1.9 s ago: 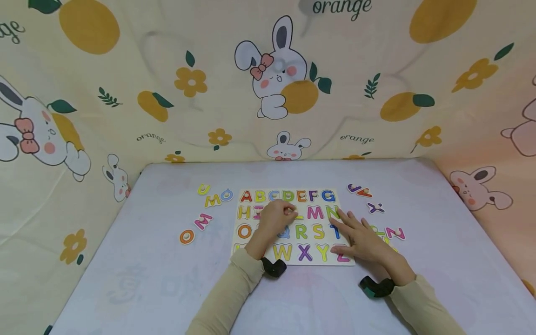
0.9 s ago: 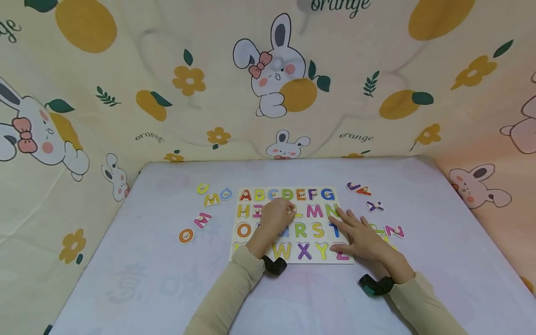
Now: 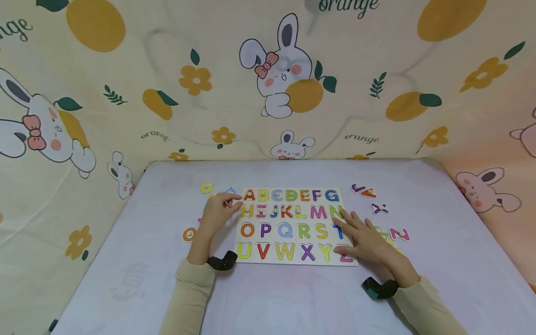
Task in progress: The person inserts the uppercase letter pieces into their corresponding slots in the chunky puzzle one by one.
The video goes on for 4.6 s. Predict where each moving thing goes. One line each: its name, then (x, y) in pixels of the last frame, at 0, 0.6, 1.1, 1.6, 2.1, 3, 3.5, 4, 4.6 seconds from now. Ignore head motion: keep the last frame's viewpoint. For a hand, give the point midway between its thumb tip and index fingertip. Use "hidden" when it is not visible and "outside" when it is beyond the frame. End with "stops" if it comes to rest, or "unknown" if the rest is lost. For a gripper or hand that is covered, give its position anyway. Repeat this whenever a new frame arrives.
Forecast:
pink letter M piece: (206, 220) (206, 220) (206, 219) (207, 219) (217, 212) (228, 212) (238, 207) (261, 207) (288, 207)
left hand: (248, 201) (214, 211) (211, 218) (210, 217) (220, 212) (230, 213) (238, 208) (264, 206) (291, 207)

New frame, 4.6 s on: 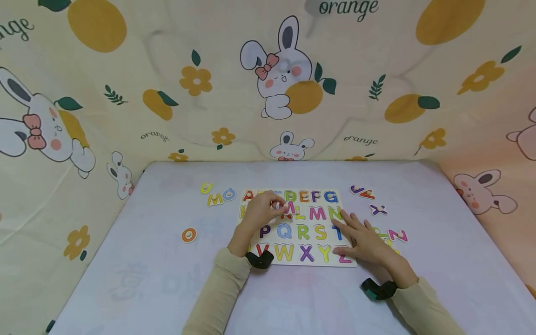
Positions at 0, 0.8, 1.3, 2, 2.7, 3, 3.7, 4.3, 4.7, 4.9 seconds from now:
pink letter M piece: (287, 207) (312, 213) (319, 214) stops
left hand: (291, 208) (317, 213) (321, 213) (322, 212) (313, 220) (299, 229) (286, 242) (287, 242) (288, 248) (289, 248)

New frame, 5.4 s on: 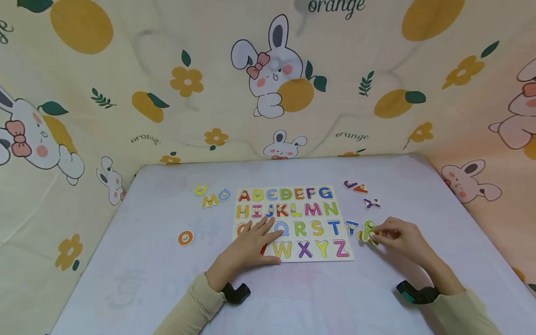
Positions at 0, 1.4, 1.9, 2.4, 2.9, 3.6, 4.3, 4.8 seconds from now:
green letter N piece: (369, 234) (331, 210) (329, 210) (329, 209) (329, 209) hidden hidden hidden
right hand: (377, 236) (337, 211) (335, 208) (334, 208) (331, 209) (320, 219) stops

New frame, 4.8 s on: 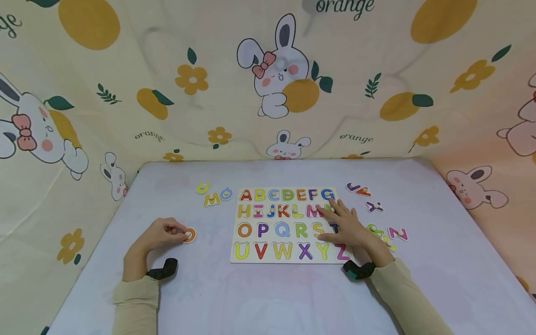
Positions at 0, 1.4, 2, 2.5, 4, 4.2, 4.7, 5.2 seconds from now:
orange letter O piece: (189, 235) (217, 225) (240, 229) (244, 229) stops
left hand: (192, 235) (222, 227) (243, 230) (249, 230) (248, 231) (249, 231) (253, 228) (257, 232)

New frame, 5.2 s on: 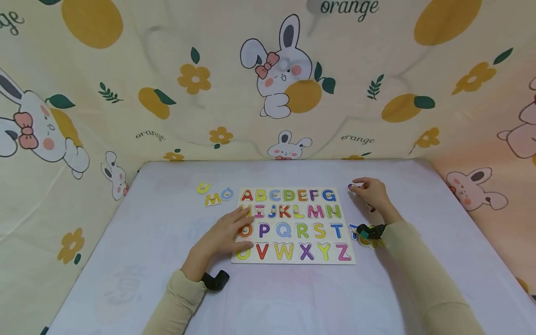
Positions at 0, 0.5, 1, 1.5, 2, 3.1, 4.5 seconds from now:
purple letter P piece: (352, 187) (351, 187) (350, 187) (344, 190) (336, 197) (305, 211) (265, 229)
right hand: (356, 185) (358, 187) (356, 186) (350, 190) (344, 198) (311, 212) (271, 230)

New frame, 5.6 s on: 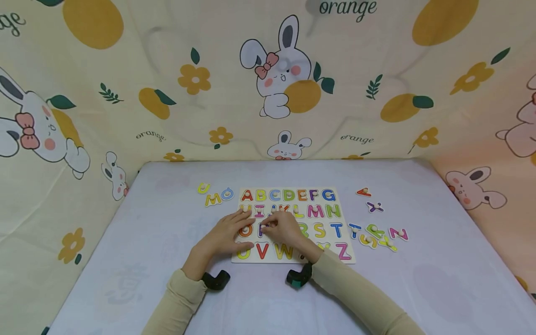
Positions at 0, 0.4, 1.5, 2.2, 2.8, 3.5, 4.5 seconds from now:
light blue letter Q piece: (228, 195) (228, 195) (228, 195) (228, 193) (229, 193) (230, 192) (253, 207)
right hand: (265, 228) (265, 228) (327, 215) (336, 216) (332, 221) (331, 222) unknown

